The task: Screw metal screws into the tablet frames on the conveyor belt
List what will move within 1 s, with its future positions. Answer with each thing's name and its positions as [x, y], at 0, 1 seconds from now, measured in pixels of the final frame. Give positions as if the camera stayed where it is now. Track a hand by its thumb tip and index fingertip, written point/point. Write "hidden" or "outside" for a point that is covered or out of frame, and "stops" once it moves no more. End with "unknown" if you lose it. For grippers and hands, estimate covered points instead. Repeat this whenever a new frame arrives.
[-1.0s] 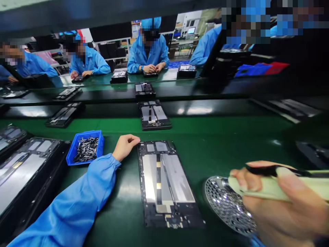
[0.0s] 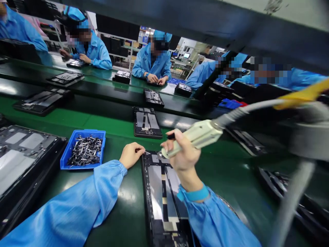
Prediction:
cream electric screwdriver: [194, 137] [167, 132]
right hand: [176, 131]/[170, 136] [154, 127]/[151, 132]

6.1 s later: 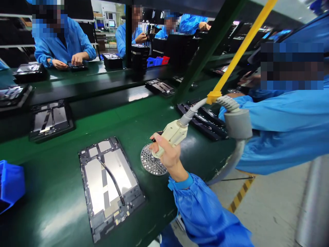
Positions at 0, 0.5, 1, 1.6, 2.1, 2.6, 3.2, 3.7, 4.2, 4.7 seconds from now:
cream electric screwdriver: [171, 136] [170, 137] [160, 177] [112, 221] [126, 245] [174, 135] [163, 134] [165, 136] [160, 134] [168, 134]
right hand: [153, 134]/[157, 145] [151, 136]/[156, 144] [144, 178]/[134, 173] [103, 232]/[97, 224] [114, 246]/[103, 222] [156, 132]/[153, 138] [146, 132]/[149, 143] [146, 134]/[144, 137] [143, 131]/[144, 139] [151, 130]/[145, 134]

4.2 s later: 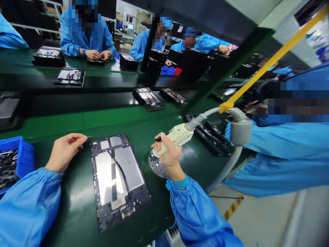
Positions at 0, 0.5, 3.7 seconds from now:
cream electric screwdriver: [176, 138] [193, 138] [209, 143]
black tablet frame with curved cable: [119, 180] [119, 180] [132, 113]
small metal bracket: [89, 137] [94, 141] hidden
left hand: [90, 140]/[84, 139] [93, 141]/[92, 144] [103, 114]/[99, 108]
right hand: [160, 132]/[158, 140] [177, 132]/[166, 135] [190, 138]/[183, 137]

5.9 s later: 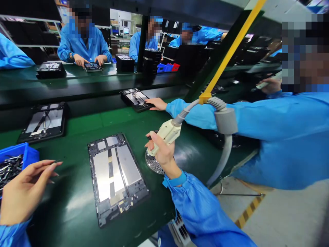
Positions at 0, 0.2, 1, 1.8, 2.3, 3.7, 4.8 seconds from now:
cream electric screwdriver: [166, 135] [163, 134] [130, 192] [184, 136] [172, 133] [88, 120] [84, 121]
small metal bracket: hidden [69, 163] [113, 168] [127, 172] [97, 149] [99, 144] [98, 144]
right hand: [149, 132]/[152, 142] [147, 133]/[151, 142] [118, 199]/[114, 197] [168, 130]/[163, 137] [155, 132]/[159, 142] [72, 120]/[79, 127] [67, 122]/[78, 130]

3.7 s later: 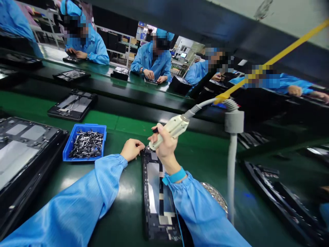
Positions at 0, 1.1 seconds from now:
right hand: [158, 125]/[155, 131] [151, 124]/[151, 133]

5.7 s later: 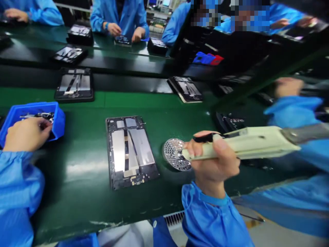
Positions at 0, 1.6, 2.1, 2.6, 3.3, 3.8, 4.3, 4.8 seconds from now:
cream electric screwdriver: [244, 144] [225, 141] [211, 136] [233, 137] [178, 113] [134, 96] [115, 94] [115, 94]
small metal bracket: hidden hidden hidden [59, 122] [111, 113] [113, 121] stops
right hand: [209, 137]/[193, 139] [205, 130]/[193, 134] [191, 128]/[188, 138] [204, 127]/[192, 131] [155, 108]/[147, 114] [115, 91]/[118, 103] [99, 90]/[104, 98] [98, 91]/[105, 101]

